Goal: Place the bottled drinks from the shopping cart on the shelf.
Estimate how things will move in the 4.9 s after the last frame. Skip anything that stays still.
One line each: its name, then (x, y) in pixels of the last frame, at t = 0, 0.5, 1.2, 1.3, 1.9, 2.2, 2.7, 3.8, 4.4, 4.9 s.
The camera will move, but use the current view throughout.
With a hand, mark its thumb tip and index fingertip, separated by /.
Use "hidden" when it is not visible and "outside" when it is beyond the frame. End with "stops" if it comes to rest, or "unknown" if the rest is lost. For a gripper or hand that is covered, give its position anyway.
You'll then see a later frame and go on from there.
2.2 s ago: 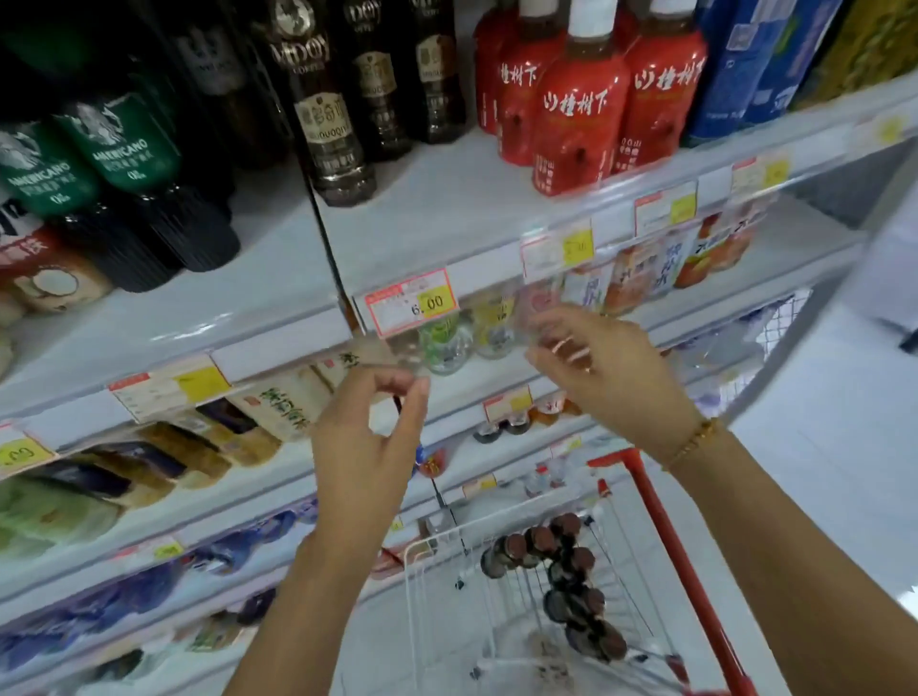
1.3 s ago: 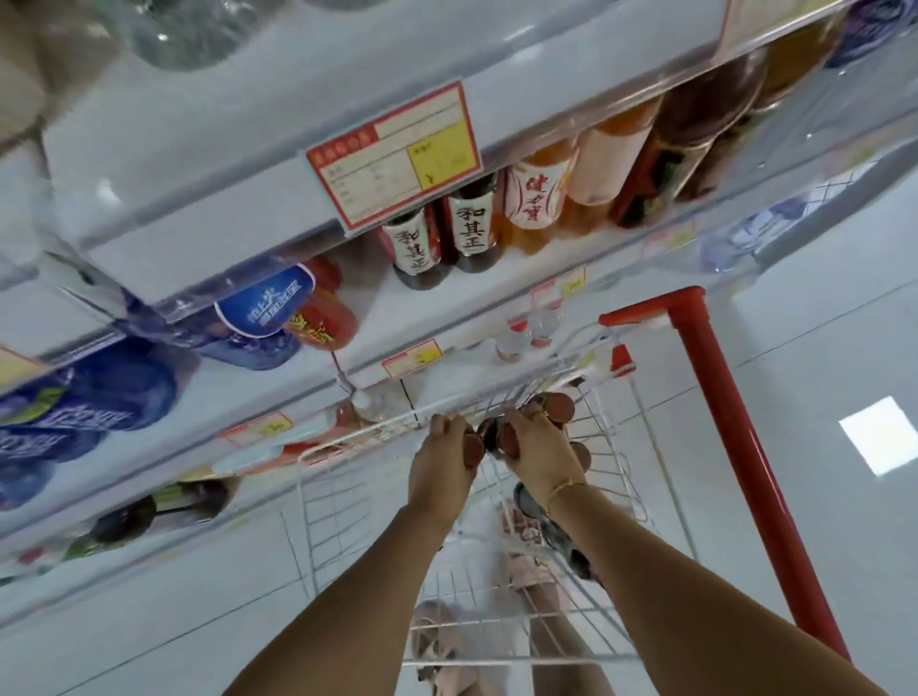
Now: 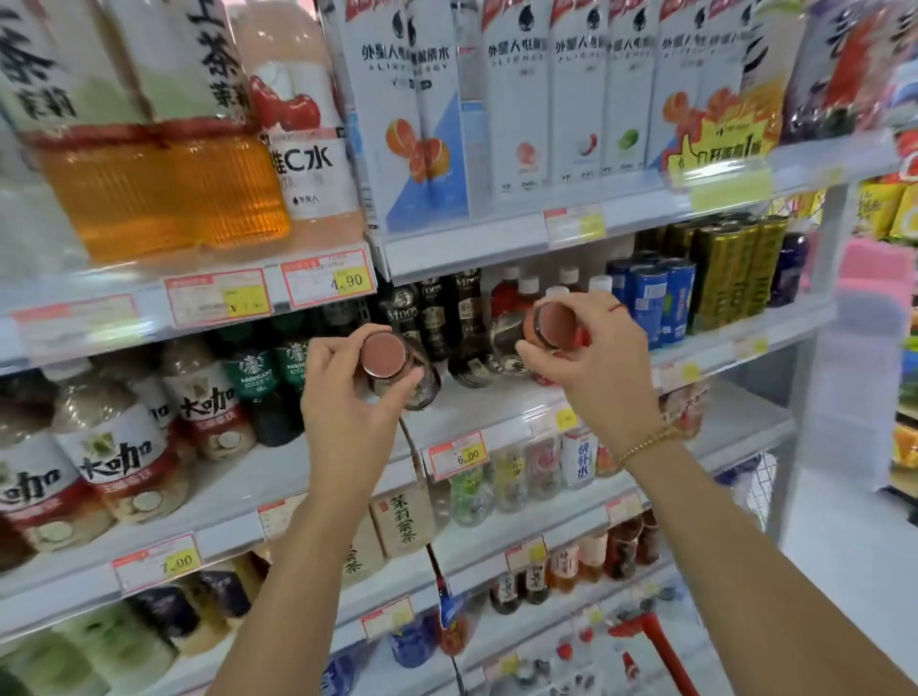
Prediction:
dark coffee bottle with brown cap: (397, 367) (415, 353) (422, 346) (422, 348) (394, 364) (395, 364) (439, 355) (490, 325) (487, 321) (485, 319)
dark coffee bottle with brown cap: (516, 342) (478, 338) (471, 338) (475, 339) (448, 327) (446, 328) hidden (445, 328) stops
left hand: (421, 368)/(395, 333) (421, 314)/(408, 296) (450, 372)/(401, 366) (450, 372)/(401, 372) (413, 401)/(397, 379) (415, 404)/(384, 384) (431, 408)/(431, 377) (414, 374)/(399, 349) (415, 384)/(408, 352) (416, 388)/(408, 354)
right hand: (519, 344)/(535, 309) (465, 297)/(473, 288) (454, 381)/(488, 352) (458, 380)/(492, 347) (440, 357)/(464, 338) (439, 357)/(456, 344) (454, 404)/(442, 363) (486, 361)/(505, 340) (496, 353)/(501, 343) (502, 344)/(499, 343)

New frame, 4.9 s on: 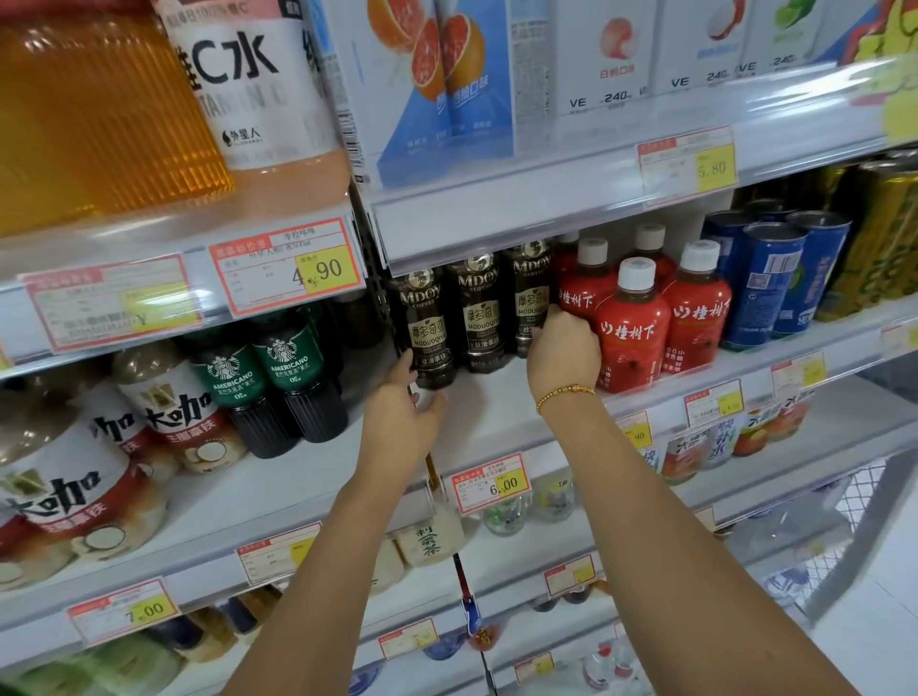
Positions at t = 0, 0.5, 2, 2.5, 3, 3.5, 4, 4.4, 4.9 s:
dark coffee bottle with brown cap: hidden outside outside outside (464, 429) (431, 381) (409, 354) (431, 348) (487, 338)
dark coffee bottle with brown cap: hidden outside outside outside (761, 473) (577, 333) (506, 325) (512, 332) (555, 315)
left hand: (438, 391)/(428, 345) (563, 656)/outside outside outside/(563, 667) (494, 426)/(454, 392) (465, 359)/(446, 304) (418, 318)/(383, 292) (472, 365)/(431, 339) (506, 384)/(473, 348)
right hand: (551, 331)/(547, 328) (633, 608)/(660, 641) outside outside/(691, 675) (718, 393)/(722, 329) (548, 283)/(557, 240) (471, 330)/(510, 262) (494, 371)/(528, 332) (536, 362)/(570, 338)

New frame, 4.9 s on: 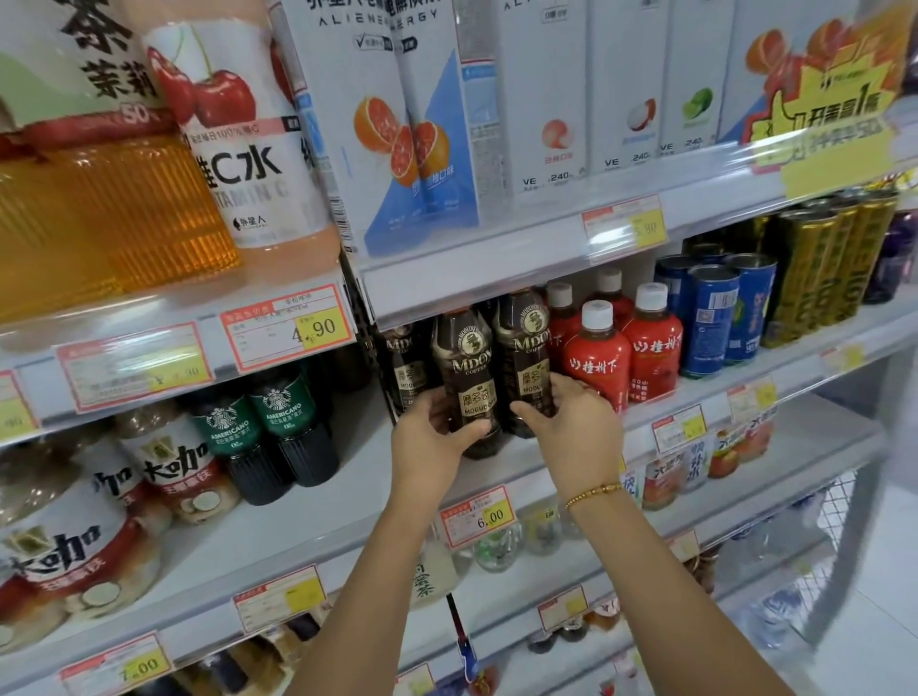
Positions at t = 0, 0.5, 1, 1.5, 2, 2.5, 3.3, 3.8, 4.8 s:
dark coffee bottle with brown cap: (469, 377) (483, 370) (476, 346) stops
dark coffee bottle with brown cap: outside outside outside outside outside outside (430, 692) (274, 514) (312, 439)
dark coffee bottle with brown cap: outside outside outside outside outside outside (789, 634) (451, 434) (408, 407)
left hand: (487, 420)/(455, 388) (494, 414)/(462, 389) (492, 427)/(488, 439) outside outside outside (461, 673)/(406, 622) (315, 484)/(276, 453) (362, 433)/(309, 395)
right hand: (514, 399)/(543, 375) (534, 398)/(555, 366) (544, 431)/(559, 429) outside outside outside (900, 625)/outside (437, 392)/(477, 346) (372, 403)/(416, 328)

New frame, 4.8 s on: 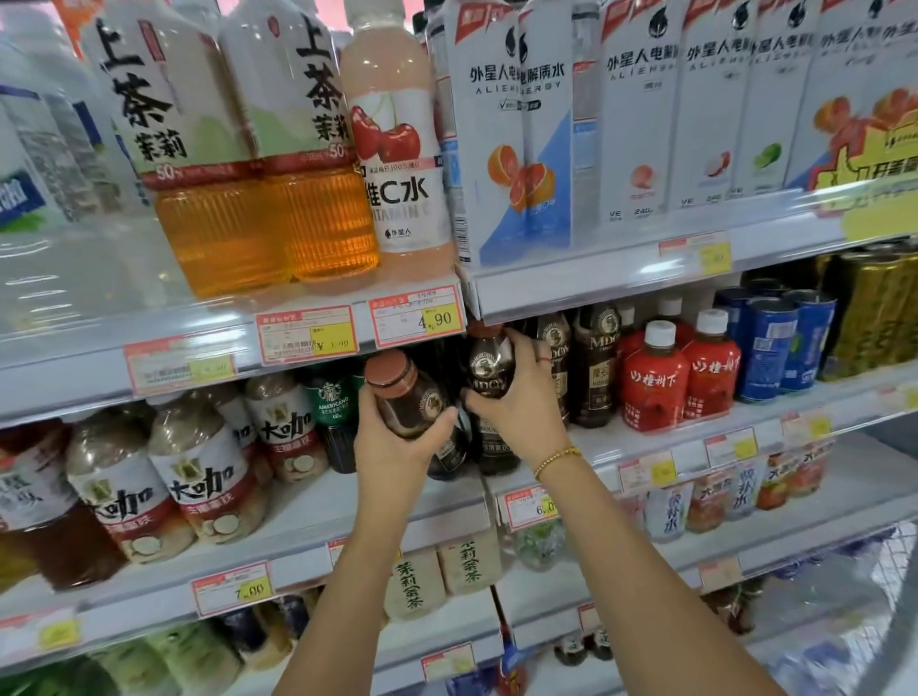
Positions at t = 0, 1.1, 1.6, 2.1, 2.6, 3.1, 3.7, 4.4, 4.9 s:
dark coffee bottle with brown cap: (416, 410) (443, 420) (528, 407) (616, 365) (635, 369) (596, 366) (596, 368) (587, 368) (599, 365)
dark coffee bottle with brown cap: (492, 395) (499, 380) (512, 377) stops
left hand: (454, 412)/(412, 376) (459, 461)/(425, 401) (548, 449)/(514, 375) (644, 395)/(613, 366) (643, 402)/(627, 358) (611, 402)/(591, 414) (579, 405)/(568, 409) (609, 409)/(573, 395) (612, 407)/(591, 394)
right hand: (459, 390)/(499, 330) (498, 416)/(522, 395) (610, 420)/(601, 408) (613, 452)/(626, 443) (628, 439)/(639, 436) (596, 421)/(611, 386) (581, 416)/(612, 395) (590, 436)/(608, 408) (624, 422)/(612, 385)

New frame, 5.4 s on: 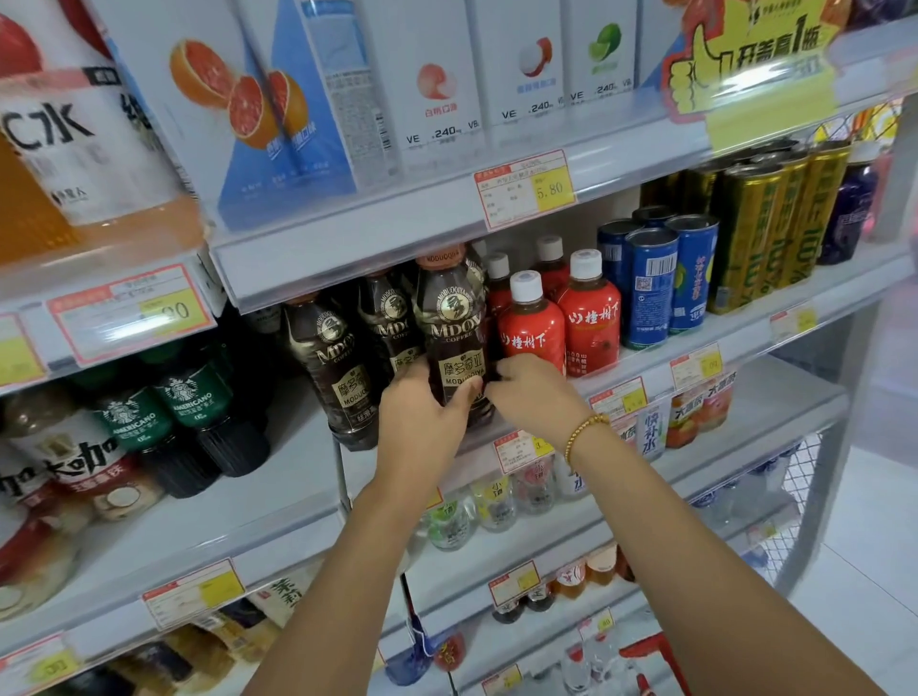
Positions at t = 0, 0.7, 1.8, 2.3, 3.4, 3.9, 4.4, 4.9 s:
left hand: (473, 370)/(448, 371) (487, 374)/(457, 374) (418, 388)/(396, 395) (373, 407)/(324, 405) (345, 452)/(347, 430) (341, 449)/(340, 411) (336, 464)/(345, 421) outside
right hand: (492, 385)/(491, 397) (491, 403)/(514, 401) (458, 398)/(468, 378) (441, 400)/(477, 380) (419, 392)/(474, 350) (432, 390)/(479, 355) (436, 394)/(481, 362) (692, 690)/(708, 679)

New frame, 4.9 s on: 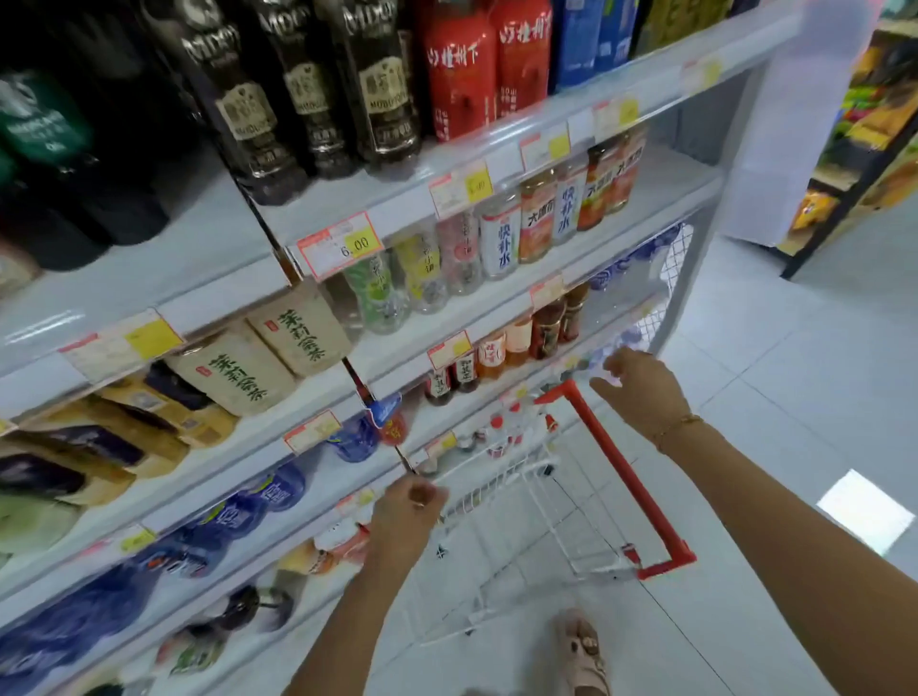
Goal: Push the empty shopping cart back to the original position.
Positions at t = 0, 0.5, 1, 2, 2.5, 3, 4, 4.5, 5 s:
white shopping cart with red handle: (524, 524) (523, 524) (658, 487) outside outside outside outside outside hidden
left hand: (447, 492)/(437, 502) (655, 547)/(633, 530) (869, 570)/(825, 539) outside outside outside outside outside unknown
right hand: (593, 379)/(604, 373) (611, 468)/(615, 461) (785, 476)/(788, 473) outside outside outside outside unknown

